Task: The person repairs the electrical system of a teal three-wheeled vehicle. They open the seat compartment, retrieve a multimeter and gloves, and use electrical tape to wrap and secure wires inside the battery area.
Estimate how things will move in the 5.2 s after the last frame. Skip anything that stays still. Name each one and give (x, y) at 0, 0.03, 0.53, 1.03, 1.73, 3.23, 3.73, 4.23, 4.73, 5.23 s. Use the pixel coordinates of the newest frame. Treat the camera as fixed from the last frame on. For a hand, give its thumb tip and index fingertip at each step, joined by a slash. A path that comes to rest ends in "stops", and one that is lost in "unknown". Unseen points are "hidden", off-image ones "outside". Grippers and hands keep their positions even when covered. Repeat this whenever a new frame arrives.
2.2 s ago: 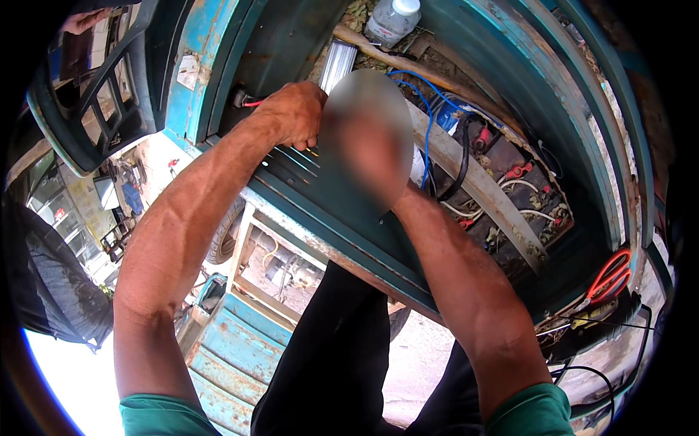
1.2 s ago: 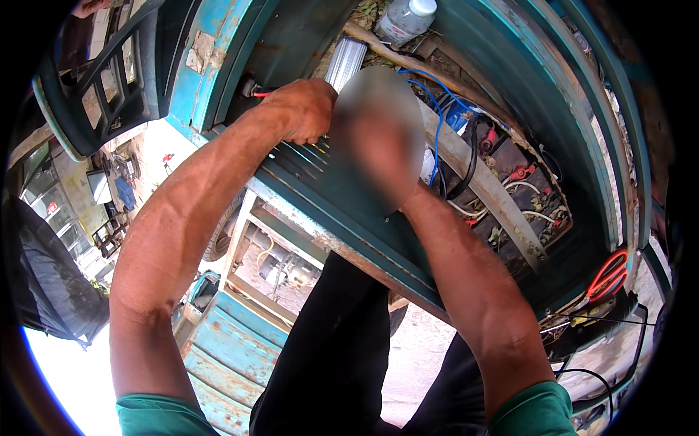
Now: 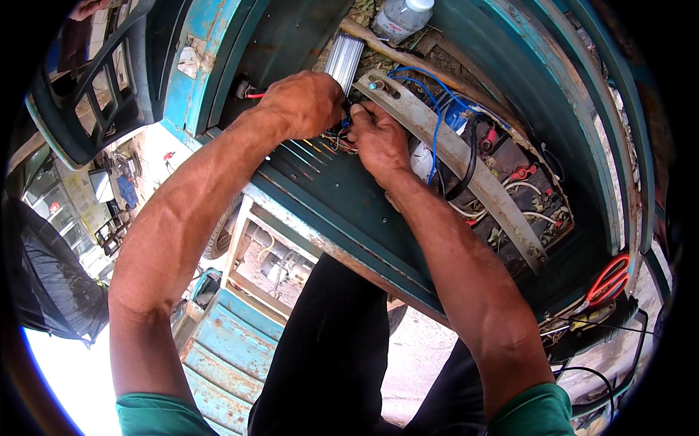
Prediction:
roll of black electrical tape: hidden hidden hidden (330, 133) (339, 119) (339, 119) (334, 124) hidden hidden hidden
multicolored wire bundle with black connector: (342, 131) (342, 131) (342, 130) (341, 118) (343, 111) (348, 113) (342, 112) stops
left hand: (335, 111)/(330, 107) (335, 111)/(330, 106) (343, 125)/(329, 121) (346, 95)/(342, 108) (340, 99)/(336, 109) (347, 99)/(341, 114) (337, 113)/(330, 117) (343, 107)/(329, 105) (327, 124)/(317, 123) (335, 124)/(328, 122)
right hand: (352, 107)/(350, 112) (352, 108)/(351, 112) (350, 115)/(352, 112) (343, 125)/(346, 121) (349, 112)/(342, 117) (350, 121)/(350, 125) (338, 129)/(339, 127) (343, 121)/(341, 122) (343, 120)/(338, 129) (349, 112)/(341, 121)

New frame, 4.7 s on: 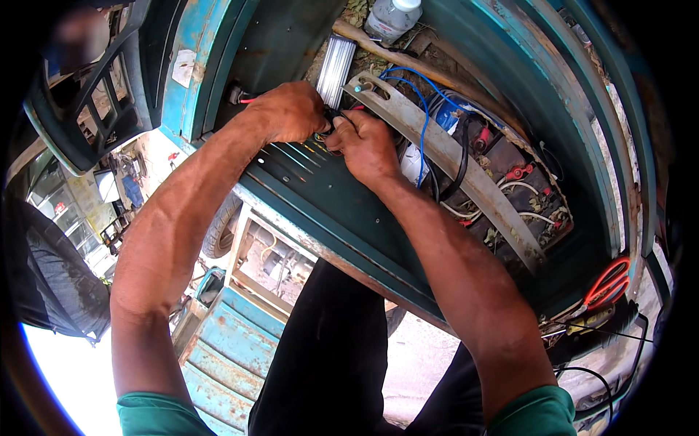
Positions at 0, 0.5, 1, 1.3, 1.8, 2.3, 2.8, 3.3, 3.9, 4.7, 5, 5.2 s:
roll of black electrical tape: hidden hidden hidden hidden hidden hidden (366, 202) (364, 219) (364, 219) (365, 217) (361, 218) (358, 221)
multicolored wire bundle with black connector: (331, 121) (334, 117) (340, 117) (339, 116) (341, 123) (341, 107) (340, 107) (337, 110) (341, 113) (343, 113) (326, 126) (326, 126)
left hand: (321, 124)/(311, 124) (329, 125)/(323, 123) (335, 121)/(325, 116) (341, 120)/(326, 113) (356, 111)/(336, 126) (399, 250)/(364, 239) (371, 219)/(353, 194) (377, 229)/(347, 204) (376, 235)/(350, 203) (378, 232)/(352, 198) stops
right hand: (337, 120)/(333, 129) (343, 112)/(336, 122) (349, 106)/(341, 107) (346, 108)/(338, 110) (346, 114)/(339, 112) (338, 109)/(338, 114) (353, 101)/(346, 119) (357, 110)/(354, 116) (345, 118)/(352, 126) (344, 127)/(358, 122) (345, 162)/(348, 129) (385, 160)/(377, 136)

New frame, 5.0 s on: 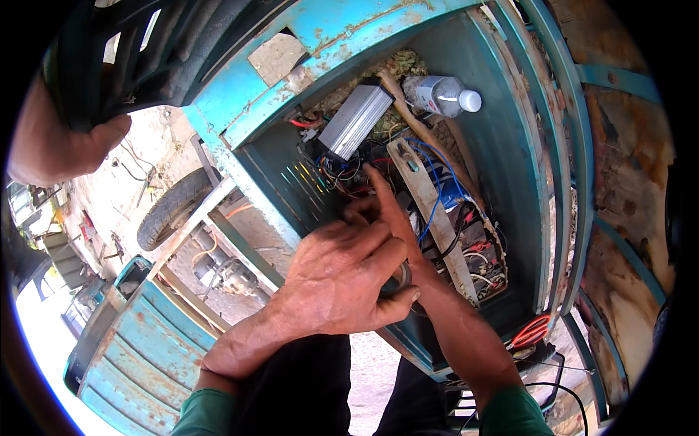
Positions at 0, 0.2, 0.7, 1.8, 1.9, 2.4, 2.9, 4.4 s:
roll of black electrical tape: (398, 278) (397, 280) (396, 283) (404, 276) (398, 267) (256, 384) (356, 400) hidden
short black cable: hidden hidden hidden hidden (444, 124) (442, 400) (387, 400) (222, 397)
left hand: (406, 290)/(397, 259) (405, 291)/(398, 261) (406, 294)/(402, 260) (416, 288)/(400, 257) (413, 284)/(401, 253) (240, 379)/(256, 381) (349, 397)/(360, 397) outside
right hand: (354, 210)/(361, 179) (405, 226)/(401, 203) (414, 126)/(426, 109) (442, 116)/(442, 111) (455, 130)/(455, 124) (445, 398)/(451, 394) (406, 408)/(405, 401) (220, 397)/(221, 396)

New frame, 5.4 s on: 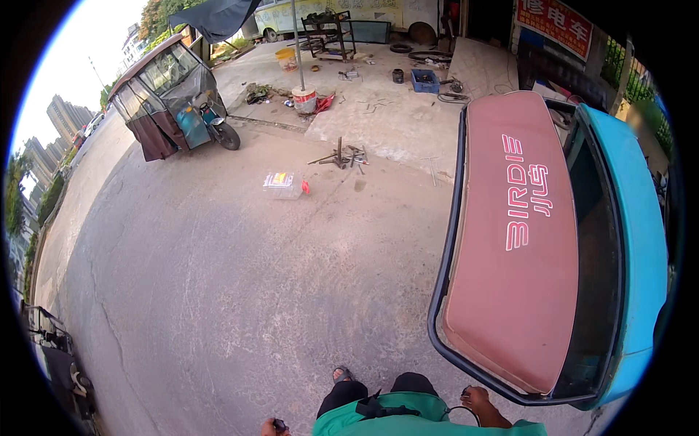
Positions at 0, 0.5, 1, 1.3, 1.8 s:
roll of black electrical tape: (278, 425) (304, 238) (361, 144) (361, 145) hidden
short black cable: (461, 409) (403, 381) (387, 322) (423, 256) (467, 194)
left hand: (269, 412)/(277, 418) (302, 228)/(309, 237) (365, 138)/(367, 145) (369, 142)/(369, 147) (395, 108)/(395, 110)
right hand: (466, 392)/(463, 393) (411, 386)/(408, 386) (373, 315)/(368, 316) (413, 243)/(413, 245) (452, 186)/(451, 185)

